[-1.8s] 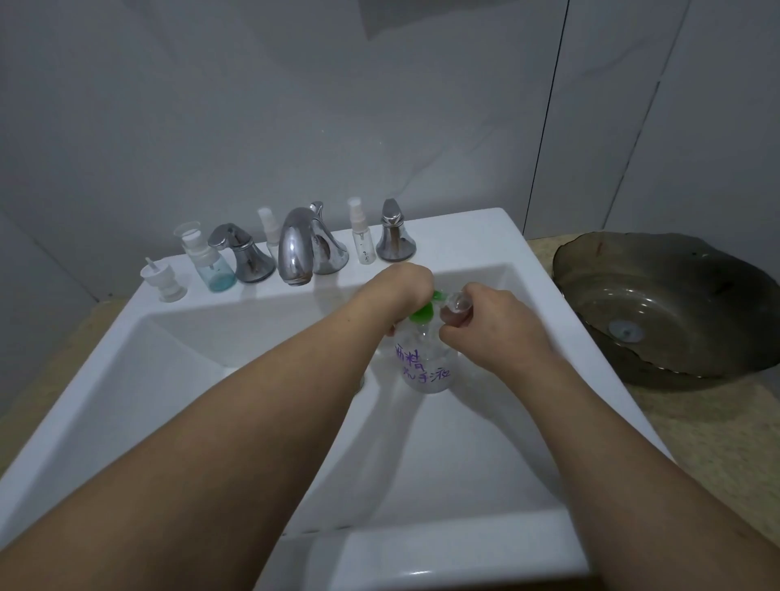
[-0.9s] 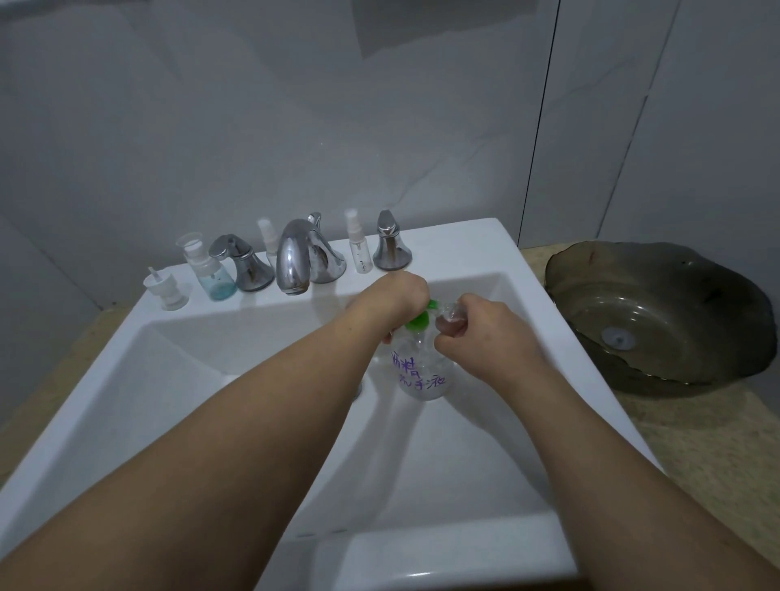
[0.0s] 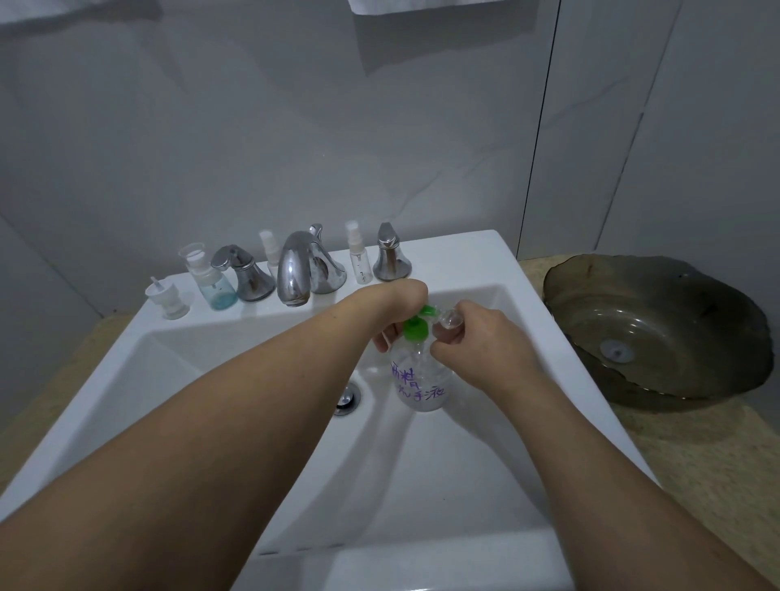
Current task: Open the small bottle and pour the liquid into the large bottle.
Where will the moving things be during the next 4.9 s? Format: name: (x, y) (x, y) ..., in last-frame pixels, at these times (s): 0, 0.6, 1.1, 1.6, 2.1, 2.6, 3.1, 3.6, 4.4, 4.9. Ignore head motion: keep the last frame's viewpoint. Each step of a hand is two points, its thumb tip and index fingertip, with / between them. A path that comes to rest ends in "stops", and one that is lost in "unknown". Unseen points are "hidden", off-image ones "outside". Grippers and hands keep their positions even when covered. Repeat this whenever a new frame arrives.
small clear bottle: (448, 327) (449, 330) (451, 328) (451, 331) (452, 330) (451, 331) (450, 330) (449, 330) (451, 328) (462, 319)
left hand: (413, 301)/(413, 332) (403, 321)/(408, 331) (411, 304)/(415, 331) (405, 317)/(411, 336) (414, 310)/(415, 334) (409, 305)/(411, 329) (402, 317)/(406, 336) (409, 306)/(413, 331) (415, 292)/(421, 330) (413, 286)/(409, 325)

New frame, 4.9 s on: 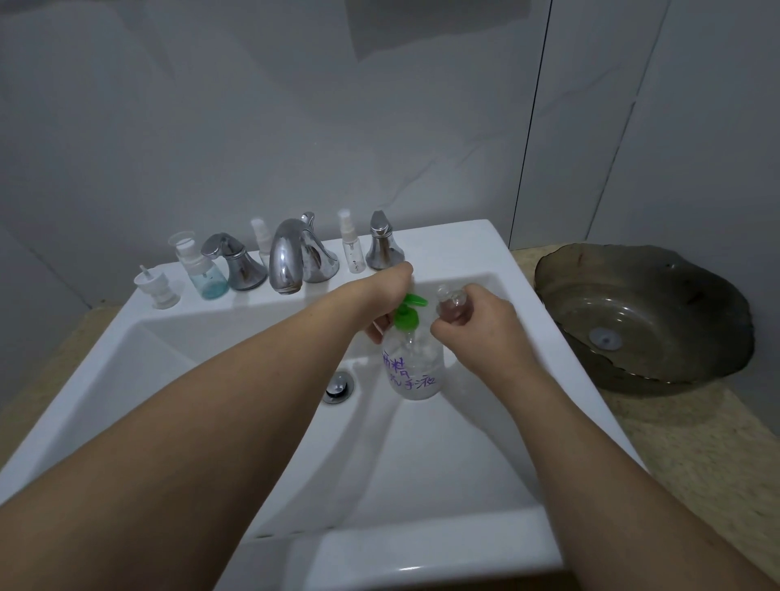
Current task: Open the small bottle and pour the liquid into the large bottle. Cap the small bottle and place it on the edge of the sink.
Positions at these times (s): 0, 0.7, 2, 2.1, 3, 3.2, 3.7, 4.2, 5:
small clear bottle: (455, 307) (449, 293) (182, 344) (189, 337) (220, 327) (212, 328) (205, 334) stops
white spray cap with clear cover: (156, 286) (156, 286) (156, 286) (156, 286) (128, 270) (112, 271) (134, 297) (173, 319) (179, 320)
left hand: (405, 275)/(401, 314) (370, 321)/(360, 360) (93, 319)/(112, 311) (100, 307)/(108, 292) (131, 272)/(116, 265) (98, 263)/(101, 270) (153, 289)/(142, 307) (170, 294)/(152, 325) (182, 296)/(177, 312)
right hand: (439, 322)/(447, 315) (415, 284)/(431, 284) (150, 337)/(166, 331) (157, 334)/(174, 329) (192, 334)/(201, 326) (184, 336)/(195, 326) (194, 351)/(190, 337) (200, 351)/(207, 343) (202, 350)/(206, 343)

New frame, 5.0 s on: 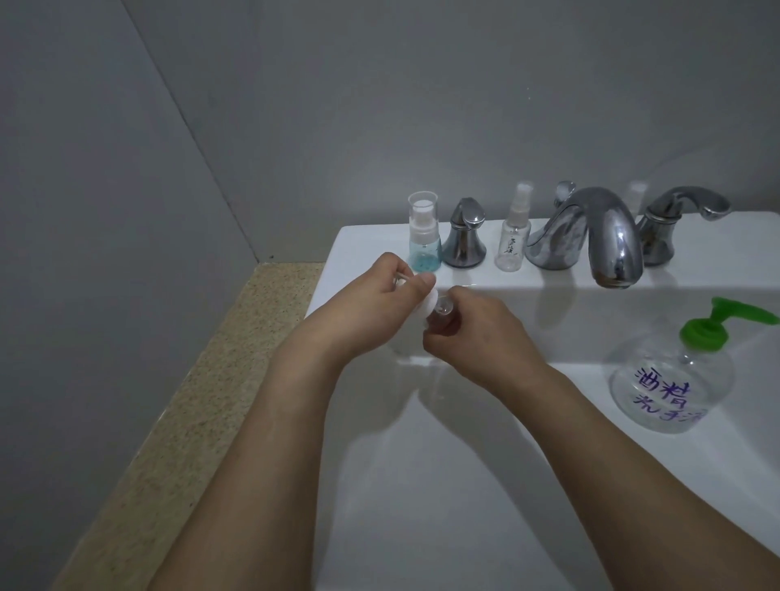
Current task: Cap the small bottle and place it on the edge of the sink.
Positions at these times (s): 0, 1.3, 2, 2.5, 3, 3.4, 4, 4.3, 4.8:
left hand: (431, 269)/(417, 286) (417, 263)/(409, 290) (416, 260)/(408, 287) (424, 283)/(420, 290) (427, 275)/(411, 299) (433, 281)/(415, 292) (437, 314)/(431, 301) (436, 313)/(427, 307) (439, 323)/(425, 302)
right hand: (430, 333)/(441, 326) (426, 333)/(438, 320) (429, 335)/(437, 322) (430, 334)/(442, 320) (434, 334)/(445, 320) (433, 336)/(447, 323) (431, 348)/(443, 338) stops

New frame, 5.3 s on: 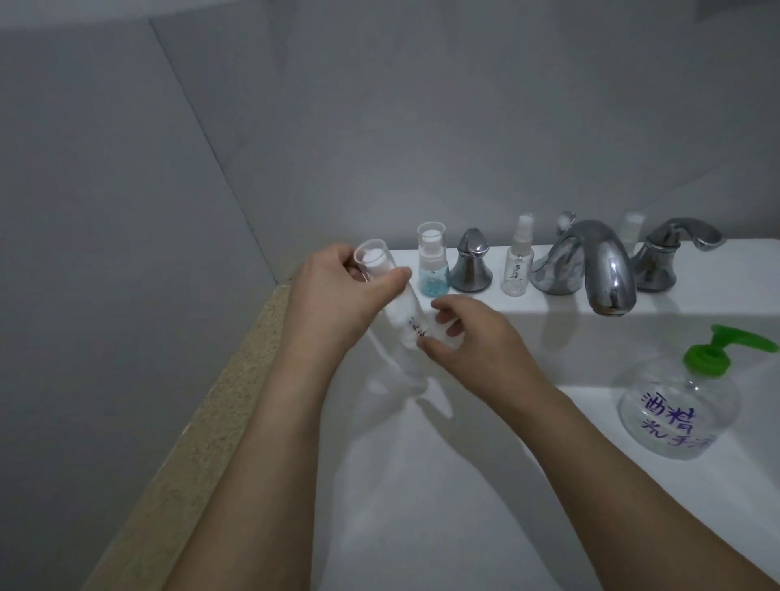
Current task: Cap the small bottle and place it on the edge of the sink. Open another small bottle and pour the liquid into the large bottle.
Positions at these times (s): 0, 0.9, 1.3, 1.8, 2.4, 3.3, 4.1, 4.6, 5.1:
small clear bottle: (406, 313) (383, 258) stops
white spray cap with clear cover: (377, 262) (371, 204) stops
small blue bottle: (434, 281) (434, 281) (434, 281) (430, 304) (447, 333) (449, 329) (475, 310) (473, 309) (486, 335)
white spray cap with clear cover: (431, 242) (431, 242) (431, 242) (416, 261) (414, 316) (415, 318) (398, 269) (424, 281) (425, 282)
left hand: (404, 270)/(373, 285) (392, 222)/(370, 226) (417, 219)/(398, 204) (423, 267)/(409, 255) (421, 323)/(424, 304) (434, 307)/(426, 298) (409, 273)/(407, 284) (434, 294)/(433, 288) (405, 312)/(415, 322)
right hand: (419, 339)/(433, 302) (422, 338)/(431, 293) (436, 323)/(445, 310) (440, 317)/(458, 279) (424, 347)/(435, 314) (436, 347)/(445, 314) (467, 314)/(487, 300) (463, 317)/(485, 298) (464, 346)/(486, 324)

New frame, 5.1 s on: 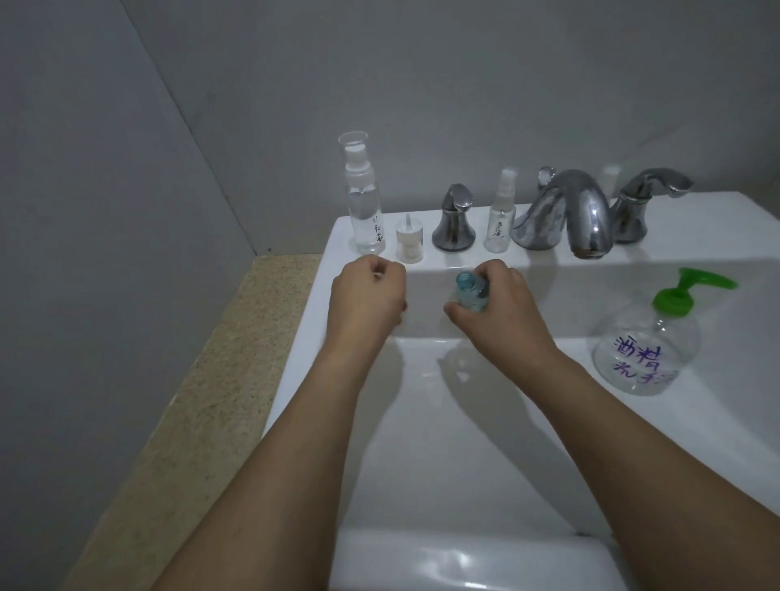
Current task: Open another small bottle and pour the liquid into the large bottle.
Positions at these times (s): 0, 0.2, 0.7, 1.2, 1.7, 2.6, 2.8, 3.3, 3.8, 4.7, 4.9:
small blue bottle: (470, 291) (486, 306) (694, 329) (714, 312) (698, 300) (683, 301) (676, 310) (685, 303) (683, 312) stops
left hand: (391, 270)/(402, 280) (421, 296)/(426, 313) (601, 308)/(599, 341) (666, 260)/(650, 297) (662, 275)/(639, 313) (673, 276)/(660, 318) (657, 293)/(643, 323) (684, 278)/(659, 319) (650, 289)/(644, 312) (657, 289)/(666, 315) (654, 294)/(662, 318)
right hand: (450, 301)/(470, 279) (477, 323)/(493, 302) (698, 354)/(706, 338) (736, 337)/(746, 323) (712, 315)/(735, 300) (700, 318)/(711, 291) (697, 323)/(701, 302) (693, 315)/(697, 297) (686, 326)/(698, 316) (694, 322)/(709, 316) (692, 323)/(708, 318)

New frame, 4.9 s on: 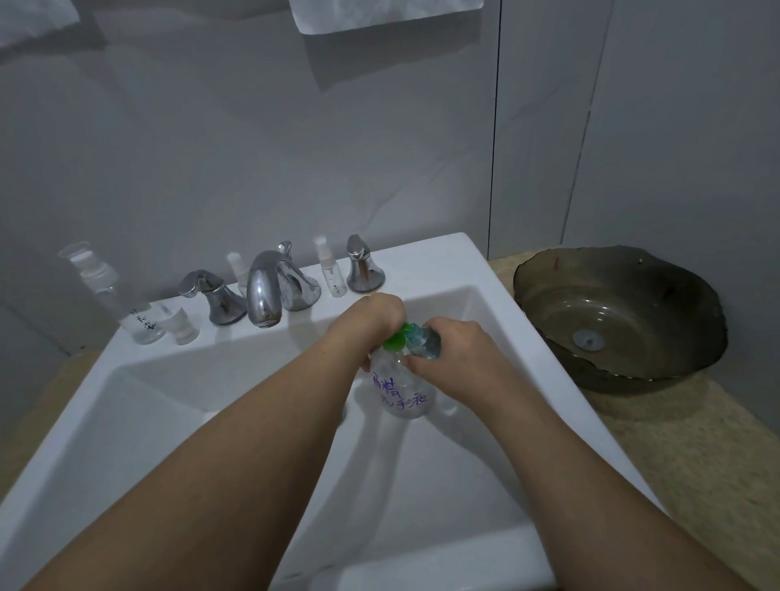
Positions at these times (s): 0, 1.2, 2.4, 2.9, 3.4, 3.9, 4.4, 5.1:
left hand: (385, 333)/(391, 352) (388, 320)/(387, 351) (390, 316)/(390, 347) (380, 324)/(390, 343) (389, 318)/(389, 348) (386, 321)/(388, 346) (387, 324)/(393, 344) (401, 319)/(390, 353)

